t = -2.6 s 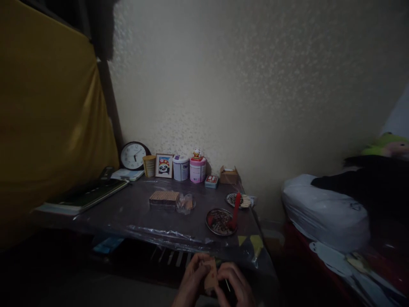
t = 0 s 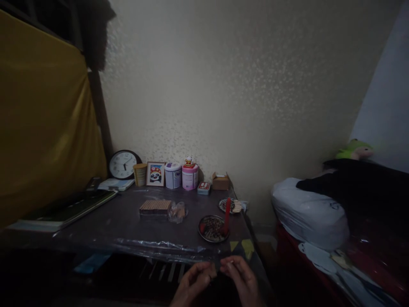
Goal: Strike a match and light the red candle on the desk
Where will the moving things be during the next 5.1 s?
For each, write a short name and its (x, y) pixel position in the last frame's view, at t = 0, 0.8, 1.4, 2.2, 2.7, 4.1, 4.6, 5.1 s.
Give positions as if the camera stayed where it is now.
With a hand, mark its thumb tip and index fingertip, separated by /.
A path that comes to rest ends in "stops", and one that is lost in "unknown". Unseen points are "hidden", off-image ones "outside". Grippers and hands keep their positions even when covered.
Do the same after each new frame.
wooden matchstick: (224, 265) (219, 266) (215, 266) (215, 267) (214, 267) hidden hidden hidden

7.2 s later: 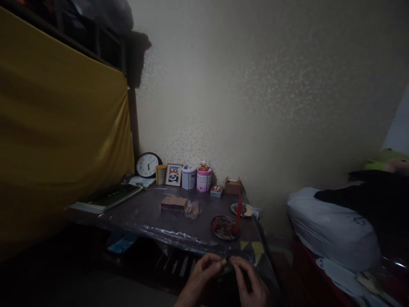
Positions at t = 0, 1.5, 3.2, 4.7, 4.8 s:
right hand: (237, 268)/(233, 263) (242, 266)/(238, 259) (314, 258)/(313, 255) (234, 269)/(231, 264) (237, 267)/(233, 262)

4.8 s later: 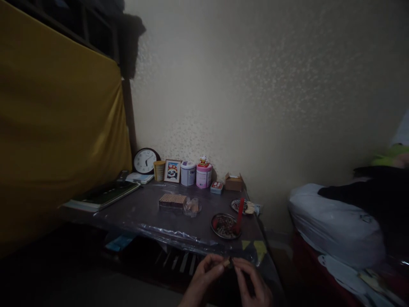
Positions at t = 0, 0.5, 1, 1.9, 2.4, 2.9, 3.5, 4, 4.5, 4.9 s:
wooden matchstick: hidden (233, 261) (241, 257) (231, 259) (246, 251) (256, 238) (259, 218) (257, 206) (253, 201) (249, 198)
left hand: (221, 267)/(222, 263) (220, 263)/(221, 259) (220, 261)/(220, 258) (219, 262)/(219, 259) (218, 261)/(220, 260) (215, 259)/(218, 257) stops
right hand: (239, 271)/(235, 266) (241, 267)/(236, 264) (245, 268)/(241, 262) (239, 266)/(235, 264) (251, 255)/(249, 255) (266, 242)/(264, 241) (266, 222)/(268, 222) (264, 210)/(265, 211) (259, 203)/(258, 205) (255, 201)/(255, 203)

